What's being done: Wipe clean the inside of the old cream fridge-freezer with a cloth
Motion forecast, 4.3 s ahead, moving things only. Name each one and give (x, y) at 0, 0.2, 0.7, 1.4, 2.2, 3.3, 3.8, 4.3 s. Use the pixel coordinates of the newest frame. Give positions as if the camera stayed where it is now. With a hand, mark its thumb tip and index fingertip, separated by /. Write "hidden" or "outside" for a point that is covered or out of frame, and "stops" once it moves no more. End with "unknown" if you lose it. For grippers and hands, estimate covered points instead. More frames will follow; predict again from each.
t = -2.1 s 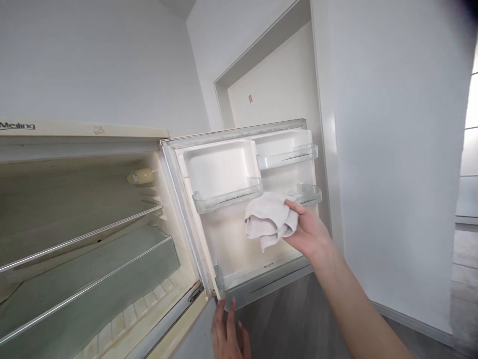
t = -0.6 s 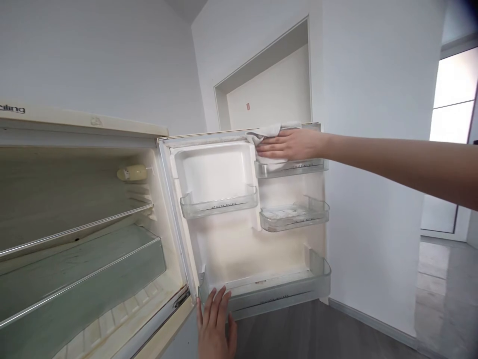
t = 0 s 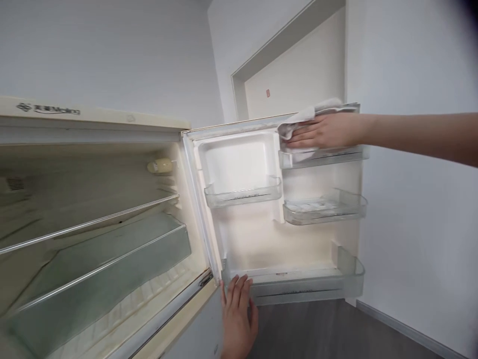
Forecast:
white cleaning cloth: (310, 128) (313, 122) (340, 113) (330, 129) (318, 149) (344, 142) hidden hidden
right hand: (316, 123)/(299, 138) (336, 114)/(323, 129) (364, 105)/(339, 128) unknown

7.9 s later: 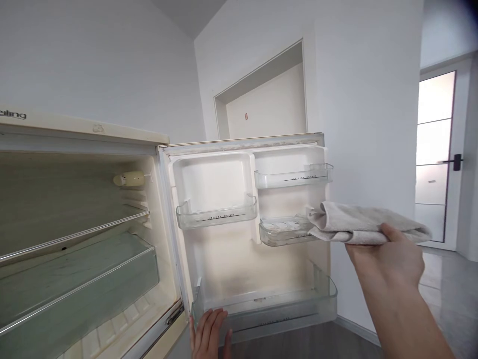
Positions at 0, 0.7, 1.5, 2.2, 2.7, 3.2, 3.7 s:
white cleaning cloth: (362, 223) (309, 191) (281, 195) (304, 193) (301, 211) (289, 205) (273, 201)
left hand: (221, 325)/(225, 312) (224, 328)/(225, 310) (224, 327)/(225, 311) (222, 331)/(224, 314) (222, 332)/(225, 314) stops
right hand: (371, 223)/(387, 224) (307, 198)/(323, 189) (273, 192)/(284, 188) (301, 184)/(309, 185) (303, 206)/(310, 208) (299, 208)/(284, 203) (277, 208)/(264, 208)

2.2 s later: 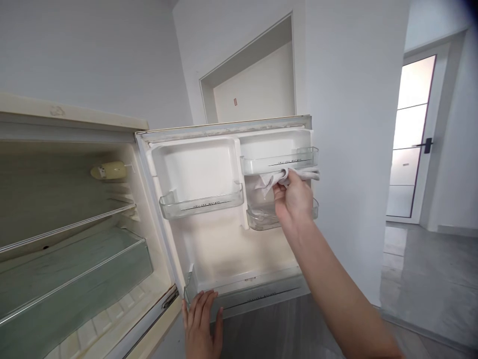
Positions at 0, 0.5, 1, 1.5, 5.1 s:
white cleaning cloth: (288, 177) (285, 195) (275, 190) (260, 188) hidden
right hand: (285, 168)/(293, 169) (287, 190)/(293, 192) (284, 193)/(270, 188) (264, 194)/(252, 195) unknown

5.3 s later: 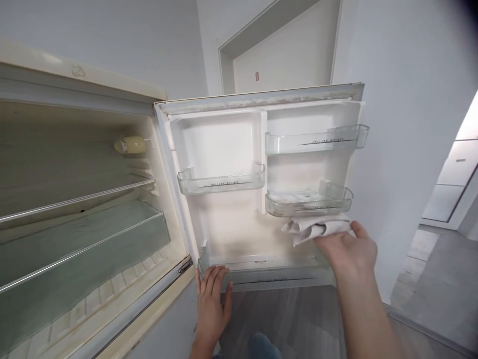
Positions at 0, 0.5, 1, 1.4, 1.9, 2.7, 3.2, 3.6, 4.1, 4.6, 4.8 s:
white cleaning cloth: (315, 228) (274, 223) (313, 225) (306, 221) (268, 249) (218, 215) (218, 210) (225, 241) (231, 226) (256, 223) (268, 233)
left hand: (225, 286)/(227, 271) (225, 286)/(228, 271) (225, 287)/(228, 272) (227, 284)/(230, 269) (225, 285)/(221, 270) (223, 286)/(219, 272) (221, 286)/(217, 272) (222, 285)/(218, 271) (220, 286)/(219, 270) stops
right hand: (347, 219)/(334, 199) (307, 206)/(281, 195) (314, 220)/(319, 195) (301, 218)/(310, 194) (254, 268)/(260, 247) (206, 233)/(205, 208) (206, 227)/(199, 207) (231, 248)/(214, 246) (234, 241)/(220, 228) (262, 234)/(248, 223) (273, 242)/(258, 238)

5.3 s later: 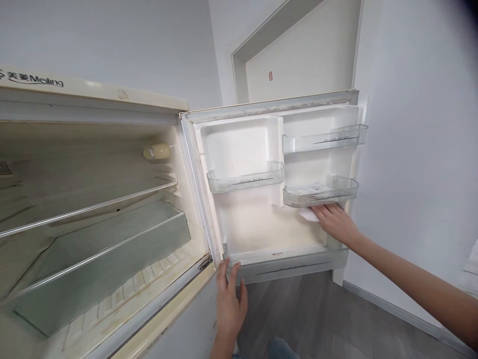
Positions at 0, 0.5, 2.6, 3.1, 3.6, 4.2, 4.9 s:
white cleaning cloth: (312, 212) (322, 222) hidden hidden (248, 244) hidden hidden
left hand: (239, 283)/(240, 265) (240, 281)/(241, 265) (238, 285)/(239, 266) (239, 284)/(241, 265) (239, 278)/(231, 261) (241, 278)/(227, 264) (244, 271)/(236, 254)
right hand: (320, 215)/(309, 205) (328, 222)/(318, 221) unknown

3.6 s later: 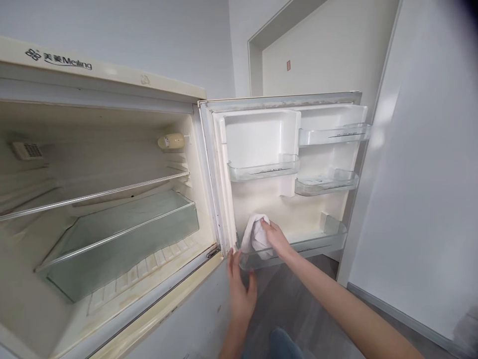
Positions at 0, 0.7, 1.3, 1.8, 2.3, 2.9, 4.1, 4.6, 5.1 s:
white cleaning cloth: (257, 236) hidden hidden hidden (300, 237) (257, 254) (336, 247) (417, 295) (352, 266)

